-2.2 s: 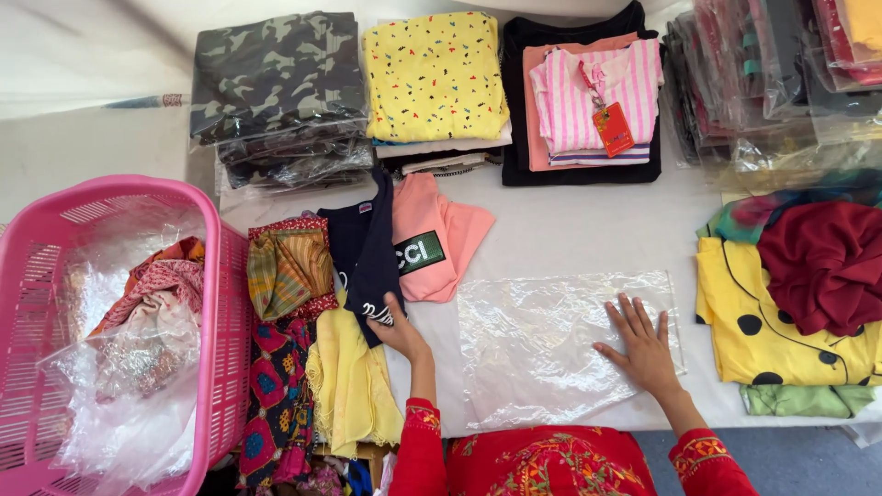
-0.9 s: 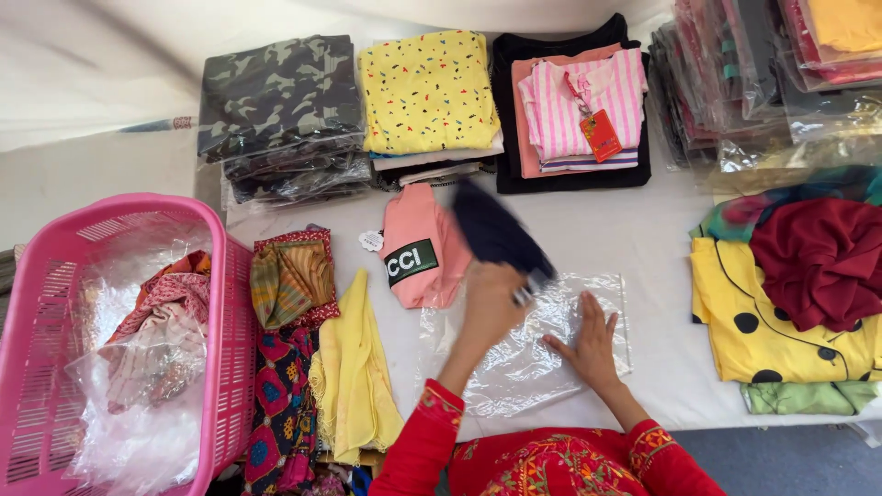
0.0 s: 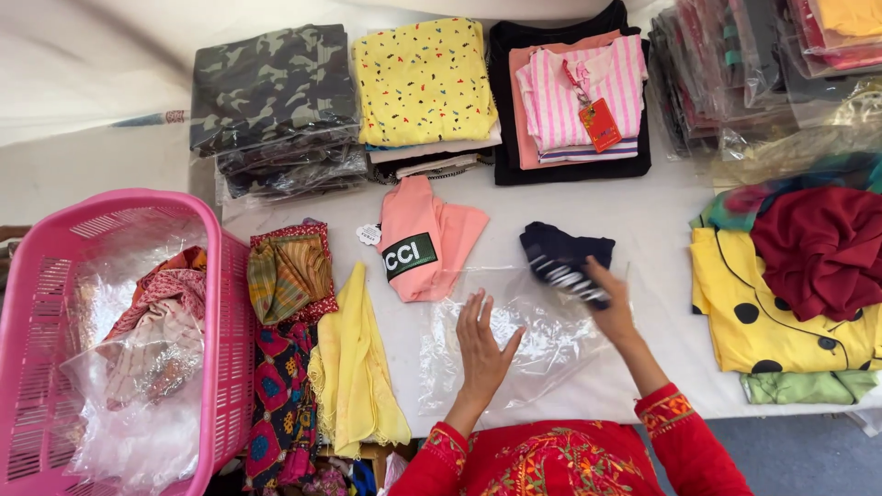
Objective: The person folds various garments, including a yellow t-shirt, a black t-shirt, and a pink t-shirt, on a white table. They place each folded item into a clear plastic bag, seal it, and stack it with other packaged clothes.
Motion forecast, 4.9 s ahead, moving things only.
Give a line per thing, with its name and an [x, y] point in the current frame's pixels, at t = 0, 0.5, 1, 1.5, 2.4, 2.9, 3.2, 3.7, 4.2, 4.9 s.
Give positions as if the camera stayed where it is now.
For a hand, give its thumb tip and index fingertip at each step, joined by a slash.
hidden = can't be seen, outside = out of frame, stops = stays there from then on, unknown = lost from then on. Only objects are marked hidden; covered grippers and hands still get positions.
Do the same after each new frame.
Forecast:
navy t-shirt with white lettering: [568, 260] [771, 310] [739, 344] [598, 370] [586, 380] [647, 366] [649, 320] [581, 347] [575, 351] [540, 321]
clear plastic bag: [521, 339] [501, 339] [517, 321] [526, 323] [476, 285] [466, 299] [462, 303] [452, 296] [456, 287] [454, 267]
left hand: [522, 332]/[497, 300] [514, 338]/[499, 299] [561, 339]/[562, 303] [554, 347]/[555, 312] [538, 286]/[525, 253] [533, 316]/[525, 287] [536, 321]/[535, 300] [520, 317]/[526, 305] [536, 320]/[543, 306] [564, 337]/[580, 326]
right hand: [574, 291]/[572, 273] [854, 305]/[852, 279] [744, 333]/[750, 314] [585, 359]/[590, 342] [565, 358]/[577, 349] [647, 352]/[650, 346] [646, 307]/[656, 300] [574, 338]/[568, 315] [559, 338]/[545, 322] [541, 318]/[540, 292]

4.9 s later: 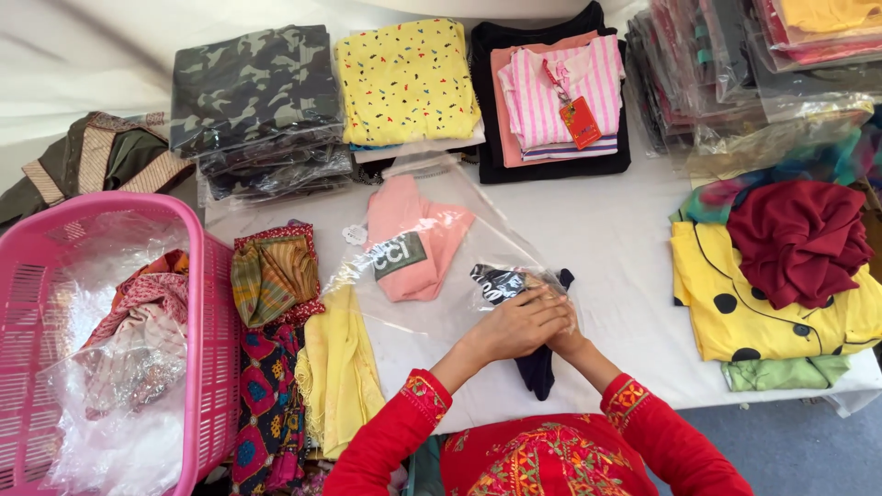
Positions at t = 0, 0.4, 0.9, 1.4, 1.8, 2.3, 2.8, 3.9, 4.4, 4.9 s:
navy t-shirt with white lettering: [526, 314] [495, 299] [520, 301] [540, 324] [549, 322] [554, 325] [558, 320] [540, 326] [529, 318] [530, 324]
clear plastic bag: [441, 262] [446, 252] [451, 214] [505, 228] [521, 234] [566, 243] [541, 217] [452, 226] [426, 280] [427, 297]
left hand: [551, 329]/[566, 317] [555, 338]/[561, 326] [460, 284]/[476, 248] [519, 333]/[513, 292] [510, 299]/[527, 270] [521, 334]/[524, 328] [561, 318]/[540, 291] [526, 289]/[529, 254] [514, 299]/[496, 285] [516, 270]/[507, 268]
right hand: [528, 311]/[526, 285] [523, 290]/[521, 261] [548, 275]/[540, 260] [564, 263]/[533, 260] [565, 275]/[548, 269] [548, 276]/[553, 267] [567, 273]/[569, 261] [517, 278]/[515, 254] [485, 293]/[469, 268] [471, 307]/[464, 292]

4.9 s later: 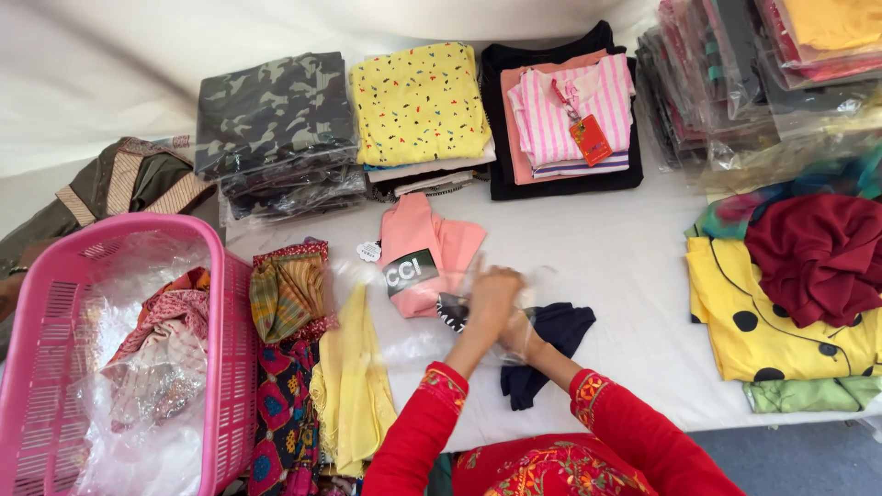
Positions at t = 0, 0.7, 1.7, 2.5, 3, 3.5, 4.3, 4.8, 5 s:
navy t-shirt with white lettering: [537, 342] [545, 324] [531, 321] [519, 315] [505, 317] [509, 305] [489, 313] [531, 301] [531, 298]
clear plastic bag: [434, 314] [549, 203] [526, 317] [509, 317] [500, 319] [502, 314] [488, 320] [529, 317] [530, 317]
left hand: [522, 287]/[514, 286] [480, 298]/[503, 277] [511, 381]/[528, 387] [478, 372]/[494, 363] [472, 367]/[485, 369] [468, 363]/[473, 353] [455, 362]/[483, 356] [488, 360]/[493, 363] [486, 360]/[495, 378]
right hand: [478, 324]/[472, 309] [581, 259]/[567, 254] [520, 306]/[527, 271] [508, 318]/[516, 294] [498, 327]/[491, 307] [481, 336]/[495, 283] [490, 322]/[491, 277] [503, 316]/[520, 275] [496, 309]/[516, 269]

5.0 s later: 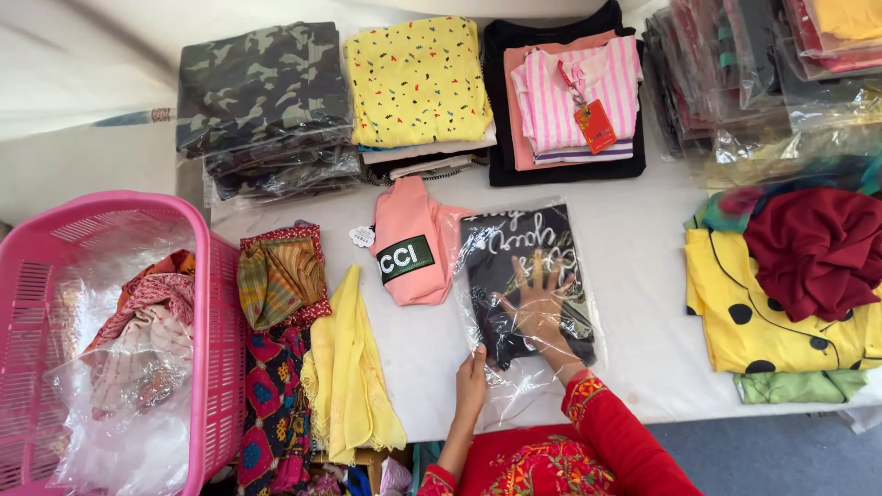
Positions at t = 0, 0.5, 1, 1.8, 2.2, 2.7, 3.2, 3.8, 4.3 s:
navy t-shirt with white lettering: [526, 284] [524, 276] [518, 272] [527, 271] [530, 271] [537, 259] [545, 276] stops
clear plastic bag: [526, 303] [521, 295] [521, 297] [529, 290] [534, 292] [540, 265] [547, 280] stops
left hand: [480, 346]/[489, 364] [480, 348]/[495, 359] [473, 343]/[484, 345] [478, 366]/[474, 355] [474, 376]/[474, 364] [465, 336]/[464, 332] [481, 348]/[474, 323] [529, 326]/[513, 289] [531, 294]/[516, 261]
right hand: [492, 295]/[513, 255] [520, 272]/[539, 242] [575, 392]/[567, 368] [607, 354]/[604, 350] [624, 353]/[615, 343] [629, 318]/[626, 314] [626, 330]/[626, 307] [561, 331]/[572, 289] [541, 299]/[551, 261]

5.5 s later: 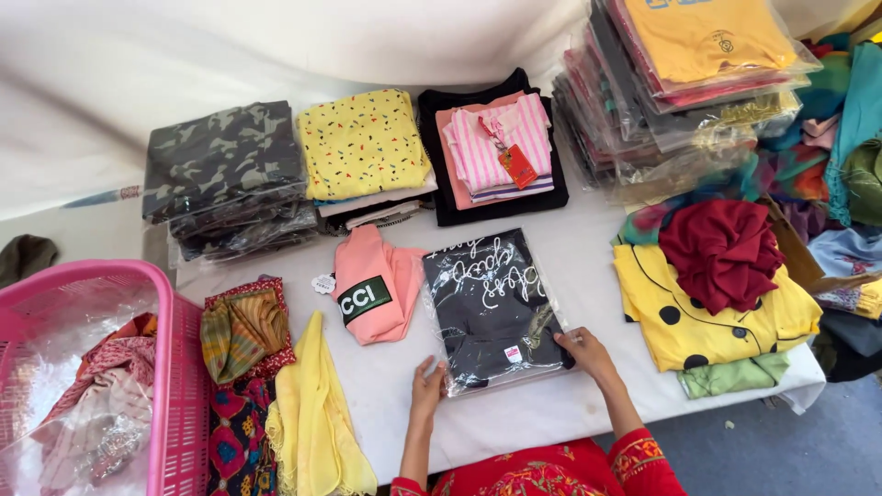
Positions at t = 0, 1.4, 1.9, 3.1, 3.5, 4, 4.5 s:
navy t-shirt with white lettering: [493, 307] [684, 78] [714, 8] stops
clear plastic bag: [495, 311] [683, 82] [714, 12] stops
left hand: [443, 364]/[433, 357] [590, 165]/[582, 165] [650, 55]/[603, 37] [697, 59]/[668, 8] [707, 7]/outside [681, 6]/outside outside
right hand: [556, 335]/[569, 341] [774, 105]/[804, 67] [775, 53]/[777, 38] [718, 51]/[714, 16] outside outside outside

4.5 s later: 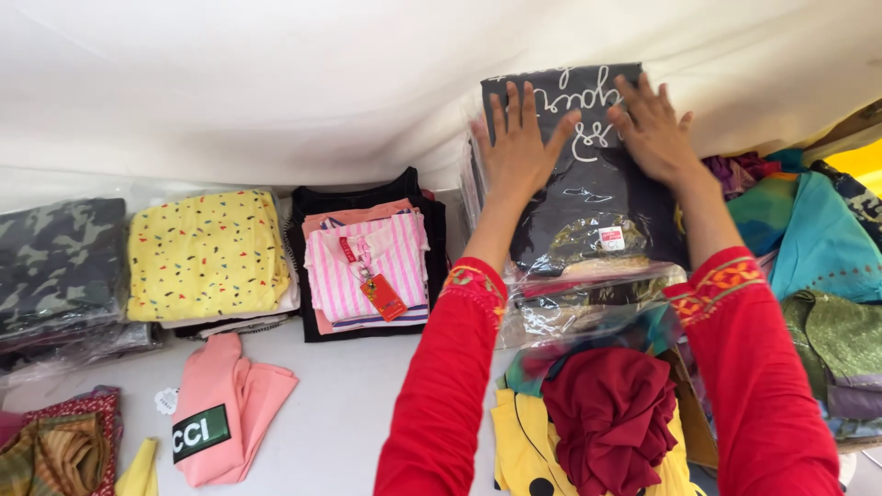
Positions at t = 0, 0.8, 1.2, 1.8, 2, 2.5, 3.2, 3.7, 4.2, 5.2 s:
pink Gucci t-shirt: [225, 411] [225, 411] [225, 411] [225, 411] [225, 411] [225, 411] [262, 398] [348, 475] [291, 419] [346, 459]
left hand: [574, 118]/[522, 82] outside/[323, 476] outside/[328, 488] outside outside outside [320, 434]/[313, 413] outside [257, 415]/[249, 408] outside
right hand: [610, 111]/[624, 75] [523, 479]/[538, 428] [365, 486]/[378, 446] [355, 474]/[367, 437] [354, 471]/[367, 433] [356, 468]/[369, 430] [368, 457]/[383, 423] [414, 435]/[422, 406] [400, 359]/[382, 340] [485, 490]/[472, 474]

